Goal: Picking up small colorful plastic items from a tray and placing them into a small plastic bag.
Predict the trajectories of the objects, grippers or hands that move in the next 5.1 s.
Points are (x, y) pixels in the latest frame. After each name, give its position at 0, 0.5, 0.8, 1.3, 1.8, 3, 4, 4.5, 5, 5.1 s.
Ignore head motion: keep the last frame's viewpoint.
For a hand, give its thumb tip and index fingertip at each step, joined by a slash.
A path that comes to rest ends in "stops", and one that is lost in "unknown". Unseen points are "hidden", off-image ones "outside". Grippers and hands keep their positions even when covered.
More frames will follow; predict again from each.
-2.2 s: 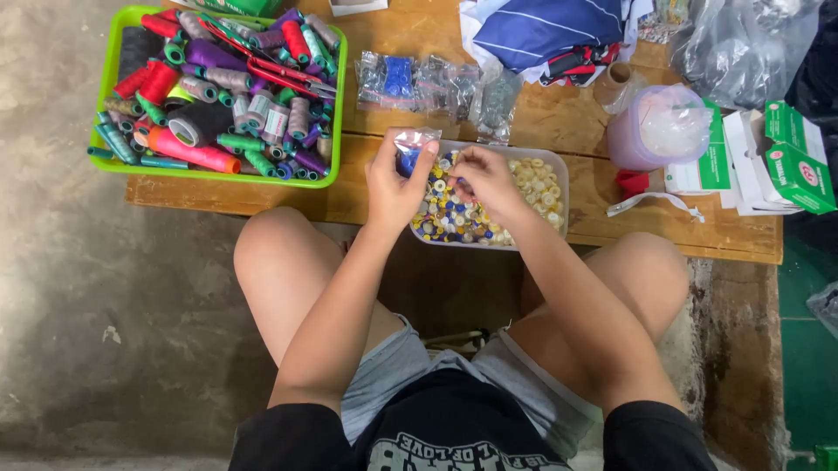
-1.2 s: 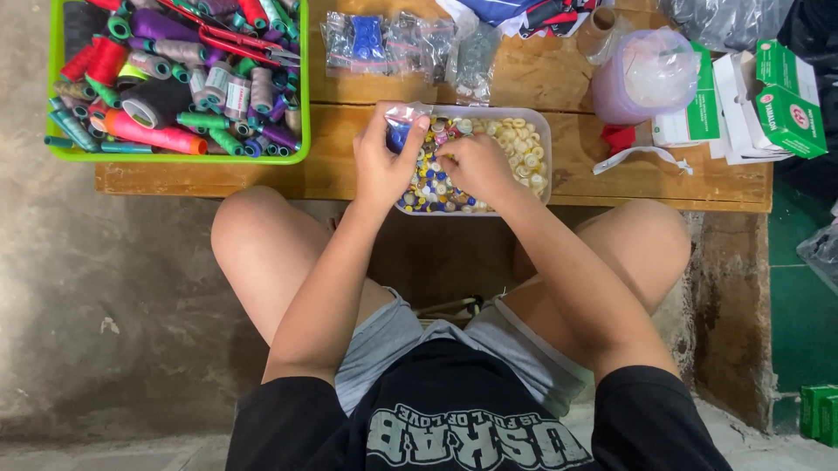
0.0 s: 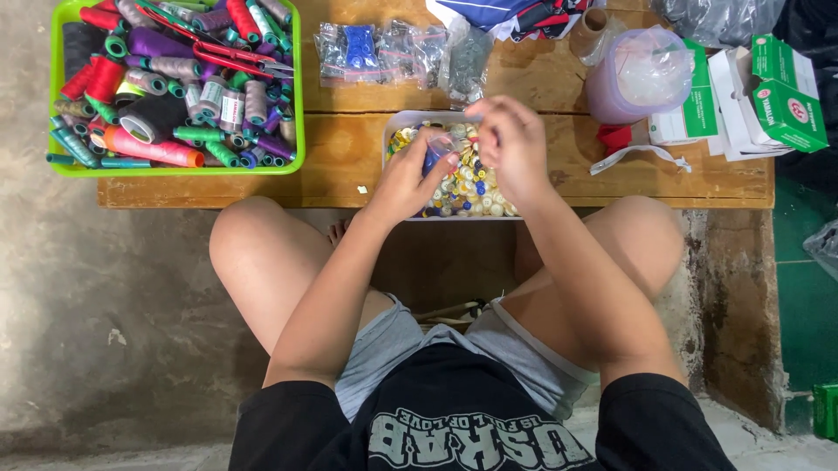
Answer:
small clear zip bag of blue buttons: (436, 154) (452, 169) (449, 167) (429, 153) (440, 162) (442, 165) (441, 167) (443, 166) (441, 166) (426, 155)
handful of small blue buttons: hidden (479, 131) (477, 131) (499, 136) (497, 137) (484, 143) hidden hidden hidden hidden
left hand: (454, 157)/(446, 143) (470, 175)/(462, 160) (470, 171)/(462, 158) (449, 149)/(445, 140) (461, 161)/(461, 151) (465, 163)/(464, 155) (470, 165)/(470, 156) (464, 168)/(462, 163) (458, 155)/(461, 153) (424, 131)/(438, 133)
right hand: (485, 111)/(469, 107) (483, 132)/(466, 121) (476, 125)/(469, 114) (480, 123)/(477, 100) (487, 116)/(478, 105) (476, 133)/(459, 98) (449, 151)/(421, 116) (461, 158)/(432, 125) (477, 141)/(456, 115) (492, 138)/(472, 116)

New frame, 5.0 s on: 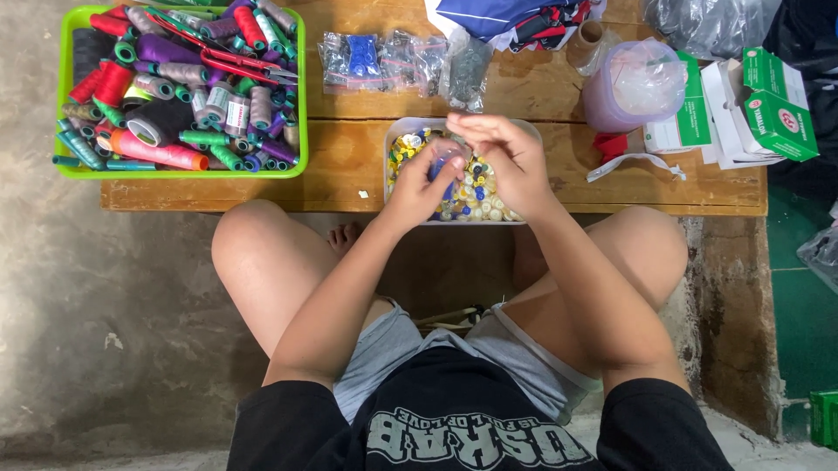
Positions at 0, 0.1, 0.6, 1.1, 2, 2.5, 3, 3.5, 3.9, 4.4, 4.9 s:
small clear zip bag of blue buttons: (443, 170) (427, 159) (394, 139) (409, 146) (437, 162) (447, 152) (456, 163) (449, 161) (441, 159) (456, 152) (456, 157)
small blue button: hidden hidden hidden hidden hidden hidden (513, 140) (465, 147) hidden hidden hidden
left hand: (459, 159)/(462, 157) (426, 135)/(440, 138) (398, 125)/(408, 123) (423, 137)/(420, 126) (460, 162)/(452, 155) (457, 156)/(459, 143) (468, 153)/(481, 147) (461, 159)/(469, 153) (453, 157)/(463, 141) (458, 162)/(461, 151) (461, 175)/(465, 157)
right hand: (478, 146)/(457, 119) (492, 143)/(473, 121) (465, 175)/(459, 165) (470, 151)/(467, 142) (469, 142)/(466, 132) (489, 193)/(487, 187) (512, 142)/(515, 142) (467, 147)/(464, 151) (462, 146)/(455, 128) (479, 135)/(471, 138) (478, 133)/(471, 139)

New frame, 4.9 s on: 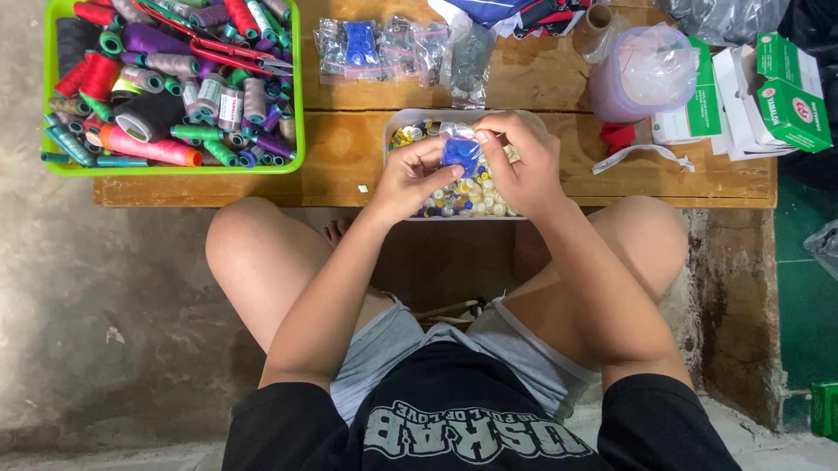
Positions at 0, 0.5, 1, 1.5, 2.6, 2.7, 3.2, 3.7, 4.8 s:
small clear zip bag of blue buttons: (460, 150) (458, 153) (438, 142) (398, 131) (426, 143) (433, 145) (436, 153) (397, 126) (429, 152)
left hand: (464, 169)/(468, 151) (460, 162)/(468, 146) (450, 155)/(447, 134) (413, 139)/(404, 110) (446, 152)/(431, 120) (453, 154)/(438, 125) (461, 162)/(452, 140) (409, 125)/(411, 115) (454, 157)/(439, 146)
right hand: (483, 126)/(476, 132) (476, 129)/(470, 133) (484, 120)/(478, 117) (453, 148)/(444, 152) (472, 115)/(481, 107) (473, 119)/(481, 112) (469, 144)/(452, 140) (440, 171)/(428, 170) (452, 138)/(454, 129)

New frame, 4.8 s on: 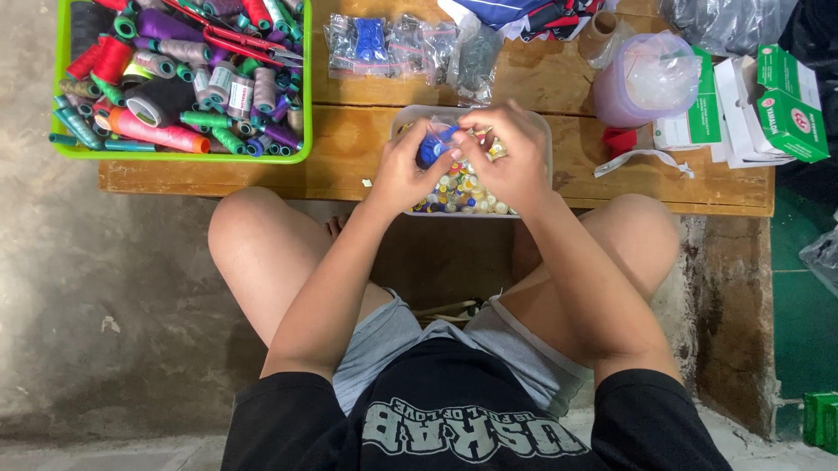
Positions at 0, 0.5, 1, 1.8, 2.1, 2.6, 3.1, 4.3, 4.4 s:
small clear zip bag of blue buttons: (435, 144) (410, 122) (415, 124) (428, 133) (416, 123) (385, 110) (385, 109) (392, 111) (392, 112)
left hand: (460, 149)/(444, 138) (431, 123)/(418, 116) (434, 126)/(423, 115) (455, 136)/(425, 113) (438, 125)/(424, 116) (406, 108)/(386, 104) (406, 110)/(384, 104) (412, 113)/(390, 108) (413, 113)/(391, 108)
right hand: (458, 130)/(461, 121) (435, 170)/(435, 174) (407, 204)/(407, 204) (456, 110)/(463, 105) (458, 111)/(460, 107) (406, 194)/(404, 189) (421, 170)/(415, 158) (436, 180)/(426, 182) (437, 179)/(427, 179)

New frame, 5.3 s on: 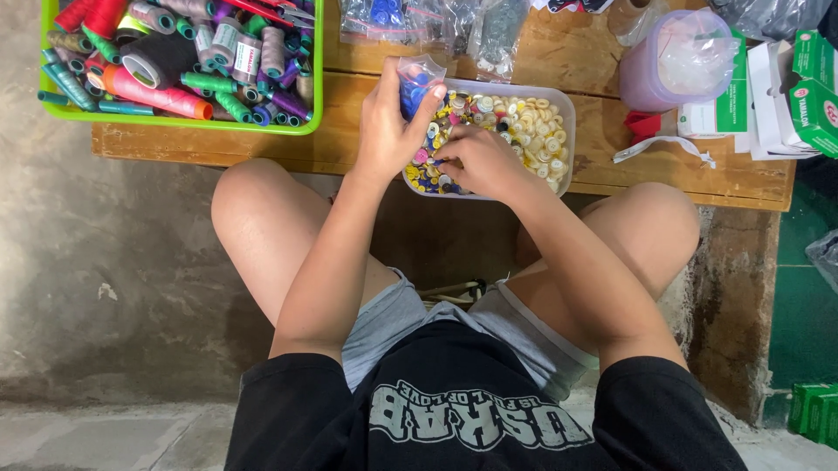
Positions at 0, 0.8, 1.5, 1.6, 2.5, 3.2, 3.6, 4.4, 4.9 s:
small clear zip bag of blue buttons: (418, 86) (422, 91) (442, 102) (450, 109) (464, 119) (451, 108) (457, 119) (466, 128) (473, 125)
left hand: (440, 88)/(413, 82) (446, 93)/(419, 87) (464, 105)/(445, 96) (469, 111)/(448, 100) (484, 130)/(466, 108) (469, 124)/(475, 76) (470, 138)/(476, 96) (470, 113)/(480, 114) (477, 109)/(485, 108)
right hand: (441, 168)/(436, 161) (444, 172)/(445, 172) (495, 93)/(491, 87) (494, 93)/(494, 85) (488, 95)/(479, 94) (468, 121)/(480, 79) (477, 122)/(470, 113) (483, 116)/(474, 106) (488, 107)/(489, 94)

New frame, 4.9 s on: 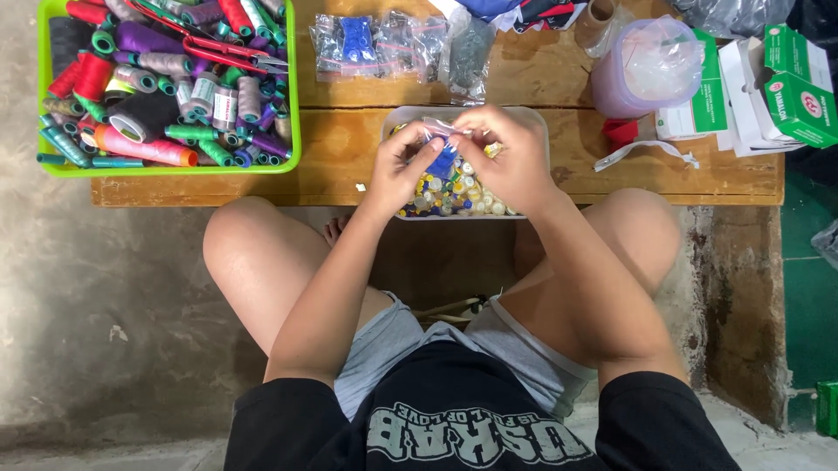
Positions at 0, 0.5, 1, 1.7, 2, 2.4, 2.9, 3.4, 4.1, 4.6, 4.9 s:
small clear zip bag of blue buttons: (441, 152) (433, 152) (419, 149) (388, 25) (396, 27) stops
left hand: (444, 137)/(452, 135) (436, 136)/(442, 132) (406, 133)/(418, 129) (373, 105)/(377, 108) (379, 113)/(382, 115) (343, 98)/(346, 66) (383, 178)/(379, 168) (313, 225)/(298, 232) (372, 208)/(363, 208) (484, 153)/(494, 139) (628, 244)/(650, 213)
right hand: (452, 135)/(451, 123) (446, 133)/(441, 131) (437, 145)/(428, 141) (389, 32)/(381, 32) (402, 54)/(395, 45) (344, 148)/(357, 118) (523, 149)/(497, 132) (502, 166)/(487, 155) (454, 188)/(455, 150) (591, 226)/(584, 188) (661, 234)/(678, 199)

